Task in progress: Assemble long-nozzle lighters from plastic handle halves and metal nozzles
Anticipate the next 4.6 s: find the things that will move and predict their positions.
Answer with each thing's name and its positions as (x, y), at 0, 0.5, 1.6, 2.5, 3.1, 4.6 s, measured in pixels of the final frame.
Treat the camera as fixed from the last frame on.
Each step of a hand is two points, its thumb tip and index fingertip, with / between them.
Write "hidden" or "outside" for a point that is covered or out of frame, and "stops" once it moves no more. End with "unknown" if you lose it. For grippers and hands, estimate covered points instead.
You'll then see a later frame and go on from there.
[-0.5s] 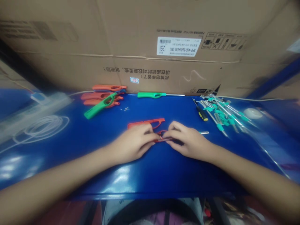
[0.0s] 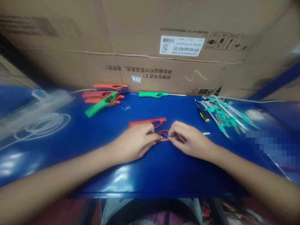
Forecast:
teal plastic trigger piece: hidden hidden (211, 108) (177, 125) (177, 127) (164, 138)
right hand: (172, 138)/(172, 139) (174, 138)/(172, 139) (212, 111)/(207, 104) (179, 127)/(176, 122) (179, 130)/(176, 128) (172, 138)/(172, 140)

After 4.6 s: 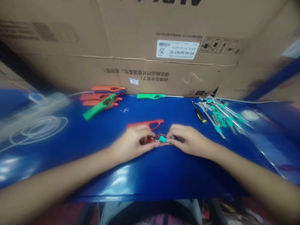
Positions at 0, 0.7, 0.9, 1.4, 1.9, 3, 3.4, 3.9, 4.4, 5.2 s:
left hand: (156, 143)/(156, 138) (157, 145)/(157, 142) (157, 145)/(156, 142) (156, 145)/(156, 141) (156, 146)/(162, 138) (158, 146)/(162, 138) (158, 147)/(159, 141) (157, 147)/(160, 140) (155, 147)/(164, 143) (154, 146)/(158, 138)
right hand: (169, 140)/(170, 142) (166, 145)/(167, 146) (166, 145)/(167, 145) (168, 144)/(167, 146) (169, 145)/(167, 145) (169, 146)/(168, 146) (172, 147)/(167, 145) (182, 126)/(175, 124) (214, 120)/(218, 122) (174, 134)/(176, 133)

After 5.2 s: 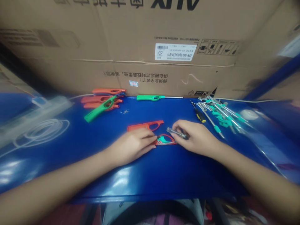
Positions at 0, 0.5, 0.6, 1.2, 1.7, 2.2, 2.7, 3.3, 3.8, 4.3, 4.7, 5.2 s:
small metal igniter part: (177, 133) (169, 136) (169, 137) (167, 143) (164, 142) (154, 141) (151, 141) stops
left hand: (154, 147)/(158, 139) (155, 146)/(159, 140) (154, 146)/(159, 138) (156, 146)/(159, 142) (163, 146)/(167, 142) (153, 144)/(155, 140) stops
right hand: (173, 134)/(175, 133) (169, 140)/(167, 137) (169, 141)/(166, 138) (169, 147)/(164, 143) (160, 147)/(161, 137) (165, 146)/(164, 146) (165, 143)/(165, 144) (165, 141)/(166, 142) stops

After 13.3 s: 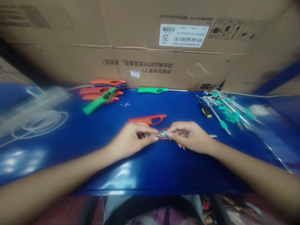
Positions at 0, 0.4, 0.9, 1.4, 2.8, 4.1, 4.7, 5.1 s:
left hand: (158, 139)/(162, 134) (159, 139)/(163, 134) (152, 139)/(155, 136) (152, 136)/(154, 134) (148, 135)/(149, 134) (149, 136)/(154, 136) stops
right hand: (166, 135)/(168, 138) (167, 136)/(169, 140) (168, 136)/(166, 135) (173, 133)/(167, 132) (170, 136)/(161, 128) (170, 134)/(164, 131) stops

